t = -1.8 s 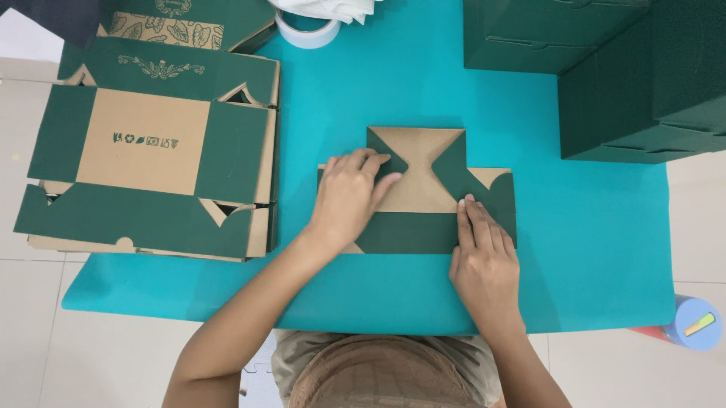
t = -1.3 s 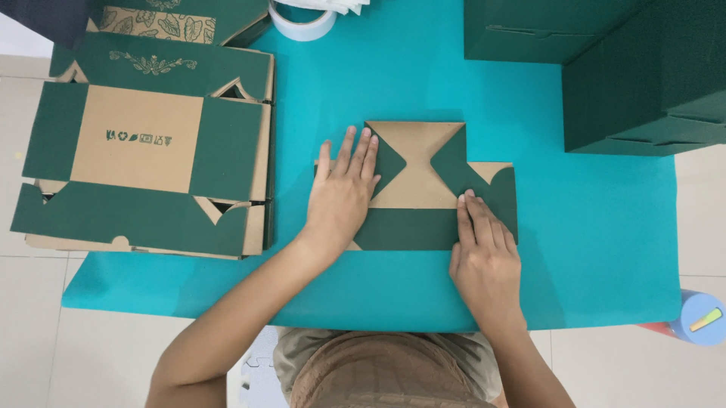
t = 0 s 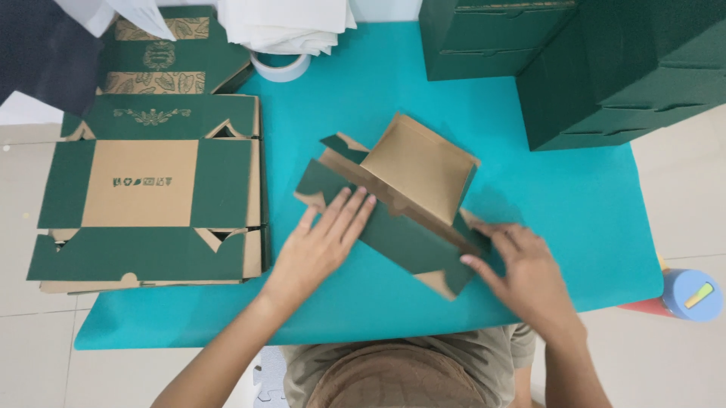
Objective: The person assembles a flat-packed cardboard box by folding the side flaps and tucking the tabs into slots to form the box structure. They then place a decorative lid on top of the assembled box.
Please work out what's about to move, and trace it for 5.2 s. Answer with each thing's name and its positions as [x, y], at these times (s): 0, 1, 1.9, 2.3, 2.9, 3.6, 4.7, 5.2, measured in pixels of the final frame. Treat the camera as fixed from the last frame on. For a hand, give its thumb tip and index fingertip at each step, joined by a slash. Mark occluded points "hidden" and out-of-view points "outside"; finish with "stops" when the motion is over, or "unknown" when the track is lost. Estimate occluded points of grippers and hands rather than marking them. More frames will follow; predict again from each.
green and brown cardboard box: [397, 206] [400, 206] [388, 196] [393, 194] stops
left hand: [349, 226]/[371, 201] [370, 309]/[383, 263] [397, 298]/[373, 255] [436, 306]/[418, 243] [453, 294]/[428, 230] [437, 272]/[431, 236] [346, 305]/[335, 272] [359, 303]/[336, 273]
right hand: [463, 260]/[476, 232] [481, 232]/[463, 217] [483, 234]/[476, 214] [474, 239]/[462, 230] [451, 222]/[449, 218] [460, 261]/[439, 240] [454, 275]/[427, 264] [448, 275]/[428, 250]

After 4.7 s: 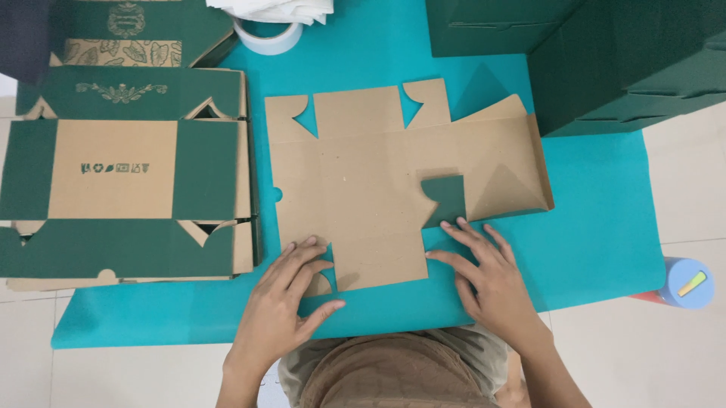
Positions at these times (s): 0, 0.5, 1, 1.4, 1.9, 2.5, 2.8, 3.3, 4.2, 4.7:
green and brown cardboard box: [395, 181] [396, 180] [396, 169] [397, 169] [398, 172] [397, 173] [396, 170] stops
left hand: [344, 301]/[332, 266] [358, 299]/[333, 266] [368, 265]/[349, 214] [413, 280]/[392, 221] [409, 292]/[379, 224] [345, 297]/[317, 231] [328, 277]/[300, 257] [295, 231]/[306, 222] [337, 266]/[296, 235] [313, 263]/[271, 248]
right hand: [457, 268]/[430, 256] [452, 268]/[431, 242] [420, 266]/[416, 229] [422, 257]/[412, 226] [427, 258]/[414, 228] stops

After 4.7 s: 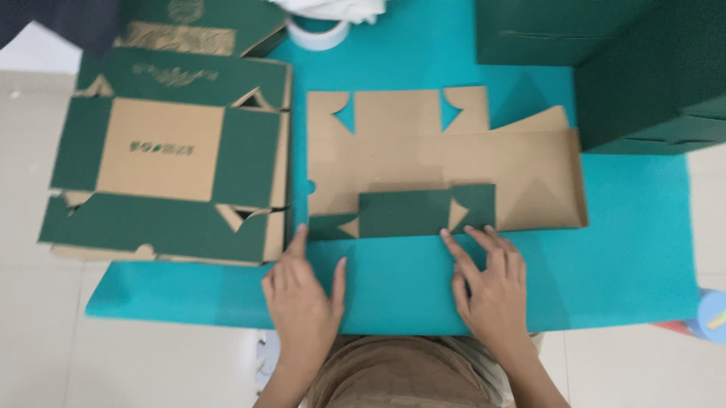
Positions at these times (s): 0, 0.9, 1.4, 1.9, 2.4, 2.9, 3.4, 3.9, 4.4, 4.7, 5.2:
green and brown cardboard box: [437, 170] [457, 177] [473, 193] [456, 194] [447, 195] [397, 171] [404, 177] [409, 174] [405, 169] stops
left hand: [343, 259]/[304, 240] [354, 231]/[326, 174] [350, 152]/[354, 95] [430, 330]/[436, 318] [394, 318]/[403, 309] [279, 260]/[292, 244] [251, 110]/[260, 116] [422, 261]/[420, 231] [445, 276]/[436, 212] [441, 267]/[430, 216] [440, 266]/[430, 216]
right hand: [461, 264]/[445, 233] [536, 266]/[559, 249] [487, 323]/[473, 301] [441, 315]/[454, 321] [512, 92]/[505, 71] [499, 99]/[489, 95] [535, 227]/[531, 219] [512, 273]/[513, 220] [523, 204]/[549, 160] [528, 216]/[512, 205] [514, 240]/[506, 213]

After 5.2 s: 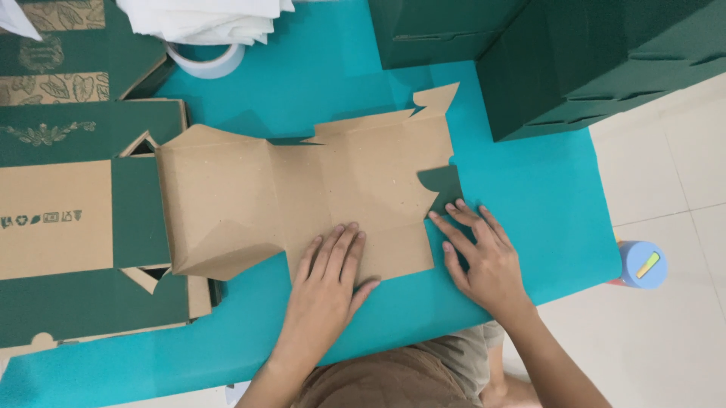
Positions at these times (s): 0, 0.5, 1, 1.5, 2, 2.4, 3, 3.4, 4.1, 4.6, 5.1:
left hand: [381, 281]/[361, 234] [380, 284]/[352, 233] [384, 289]/[341, 227] [373, 287]/[345, 233] [351, 246]/[337, 227] [354, 222]/[339, 186] [422, 271]/[407, 223] [404, 276]/[385, 222] [377, 277]/[350, 232] [335, 309]/[267, 278] [328, 305]/[320, 302]
right hand: [446, 242]/[434, 216] [463, 226]/[457, 210] [464, 226]/[458, 212] [439, 250]/[434, 239] [445, 258]/[428, 226] [423, 250]/[418, 223] [431, 245]/[416, 231] [433, 248]/[415, 230] [436, 247]/[416, 232] [383, 262]/[368, 236] [382, 262]/[369, 236]

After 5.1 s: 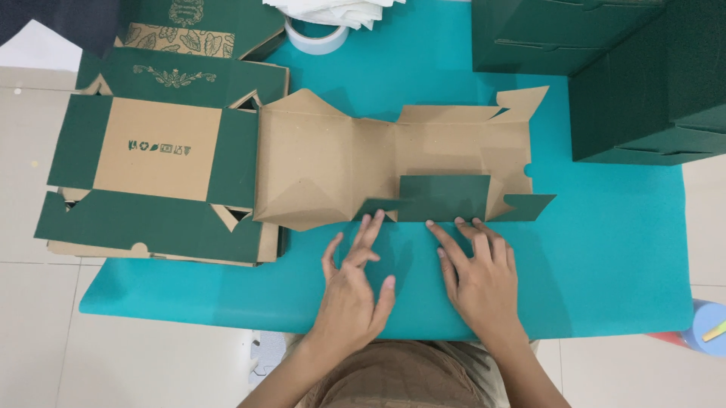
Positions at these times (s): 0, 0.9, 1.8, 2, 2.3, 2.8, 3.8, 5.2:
green and brown cardboard box: [397, 165] [397, 164] [394, 166] [396, 167] [399, 167] [392, 167] [389, 167] [377, 183]
left hand: [389, 274]/[382, 270] [409, 257]/[389, 214] [441, 216]/[433, 181] [435, 216]/[431, 207] [437, 220]/[429, 218] [435, 219]/[429, 220] [366, 245]/[360, 225] [403, 240]/[398, 240]
right hand: [440, 251]/[433, 224] [444, 249]/[432, 222] [539, 221]/[552, 203] [520, 233]/[519, 228] [501, 224]/[503, 228] [485, 221]/[478, 216] [478, 227]/[480, 202] [449, 245]/[450, 248]

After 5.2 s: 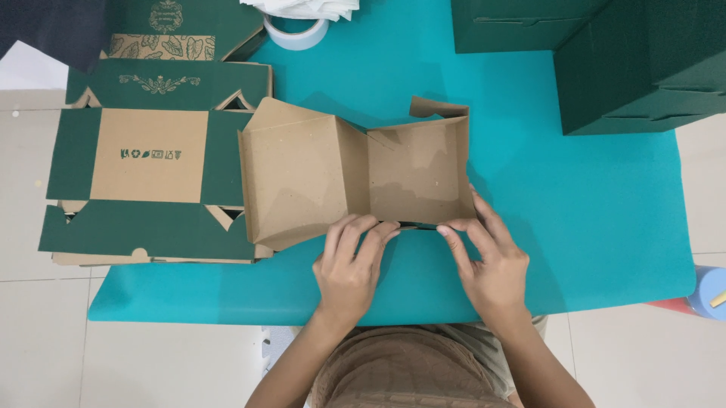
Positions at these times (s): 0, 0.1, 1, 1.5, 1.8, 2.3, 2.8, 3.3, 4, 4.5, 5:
green and brown cardboard box: [365, 172] [366, 173] [369, 177] [381, 181] [378, 177] [412, 153] [446, 163] [438, 162] [441, 163] [443, 161] [453, 168]
left hand: [396, 226]/[391, 227] [397, 225]/[399, 222] [410, 224]/[418, 222] [418, 292]/[416, 274] [386, 260]/[390, 235] [361, 197]/[351, 160] [376, 174]/[384, 147] [398, 246]/[384, 230] [379, 219]/[368, 216] [383, 225]/[373, 220] [400, 240]/[391, 232]
right hand: [443, 228]/[444, 231] [442, 228]/[443, 231] [442, 230]/[445, 234] [498, 157]/[501, 117] [487, 120]/[465, 116] [461, 265]/[458, 221] [405, 298]/[410, 247] [467, 217]/[471, 191] [495, 231]/[502, 235] [479, 227]/[486, 225] [463, 223]/[469, 228]

